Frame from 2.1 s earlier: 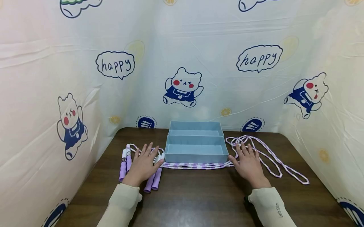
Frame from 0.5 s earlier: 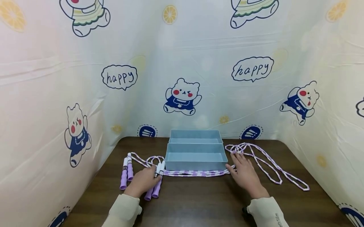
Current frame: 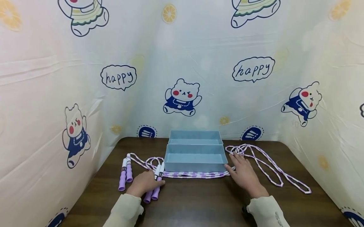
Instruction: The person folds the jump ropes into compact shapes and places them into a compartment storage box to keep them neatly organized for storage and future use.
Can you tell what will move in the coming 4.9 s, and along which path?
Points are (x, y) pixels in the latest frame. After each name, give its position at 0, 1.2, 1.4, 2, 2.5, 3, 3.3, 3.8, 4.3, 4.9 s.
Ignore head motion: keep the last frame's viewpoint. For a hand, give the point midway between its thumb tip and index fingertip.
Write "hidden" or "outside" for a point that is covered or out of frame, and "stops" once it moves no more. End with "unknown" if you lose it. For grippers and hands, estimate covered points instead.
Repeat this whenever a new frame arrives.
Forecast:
purple and white beaded jump rope: (158, 178) (153, 163) (154, 158) (164, 152) (182, 157) (187, 163) stops
left hand: (153, 184) (145, 168) (144, 162) (154, 155) (171, 158) (177, 165) (174, 165) (171, 159) (169, 162) (171, 165)
right hand: (223, 161) (221, 158) (220, 157) (214, 154) (197, 157) (190, 161) (194, 162) (198, 160) (199, 162) (205, 165)

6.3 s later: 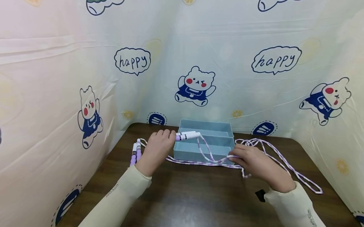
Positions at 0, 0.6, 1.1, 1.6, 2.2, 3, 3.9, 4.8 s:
purple and white beaded jump rope: (184, 136) (201, 149) (206, 156) (210, 160) (212, 161) (214, 154) (206, 145) (202, 144)
left hand: (166, 137) (185, 146) (191, 152) (195, 153) (196, 152) (199, 147) (191, 140) (187, 144)
right hand: (225, 161) (210, 156) (205, 143) (207, 133) (202, 133) (200, 140) (191, 155) (195, 159)

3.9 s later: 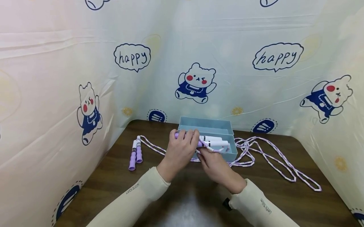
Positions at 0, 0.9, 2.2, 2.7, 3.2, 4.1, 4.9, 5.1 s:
purple and white beaded jump rope: (206, 143) (202, 141) (211, 152) (205, 139) (200, 138) (212, 162) (214, 159) (210, 150)
left hand: (191, 137) (187, 141) (201, 150) (193, 141) (185, 138) (195, 152) (201, 152) (195, 146)
right hand: (191, 153) (195, 157) (199, 151) (189, 160) (197, 160) (204, 150) (202, 151) (202, 152)

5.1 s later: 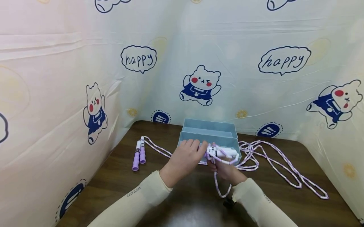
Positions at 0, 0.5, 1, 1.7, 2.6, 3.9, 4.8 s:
purple and white beaded jump rope: (214, 152) (205, 142) (205, 143) (206, 154) (212, 159) (203, 147) (202, 147)
left hand: (199, 148) (191, 142) (190, 140) (193, 148) (197, 150) (188, 141) (184, 142)
right hand: (206, 154) (187, 177) (192, 180) (208, 153) (205, 142) (194, 158) (196, 170)

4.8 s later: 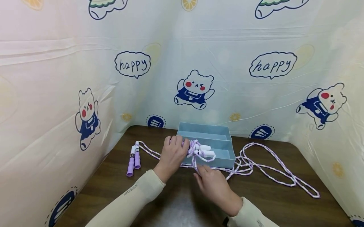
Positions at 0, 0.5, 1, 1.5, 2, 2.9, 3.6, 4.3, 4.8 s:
purple and white beaded jump rope: (196, 149) (197, 153) (196, 157) (196, 159) (198, 163) (199, 148) (194, 146) (194, 151) (198, 156)
left hand: (179, 145) (181, 148) (184, 151) (183, 152) (184, 154) (182, 142) (176, 141) (177, 146) (180, 149)
right hand: (191, 173) (195, 170) (194, 159) (198, 158) (199, 155) (190, 152) (182, 175) (196, 167) (202, 147)

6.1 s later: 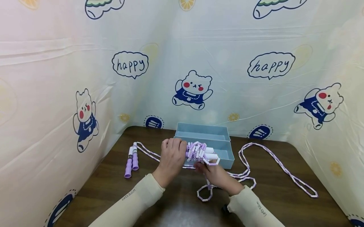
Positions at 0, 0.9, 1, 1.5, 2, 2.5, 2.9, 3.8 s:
purple and white beaded jump rope: (197, 151) (189, 141) (187, 141) (184, 142) (189, 150) (195, 158) (196, 159) (192, 149)
left hand: (180, 147) (170, 138) (168, 139) (164, 140) (171, 146) (176, 149) (176, 149) (172, 145)
right hand: (192, 165) (183, 172) (184, 173) (184, 176) (197, 164) (206, 147) (205, 149) (192, 164)

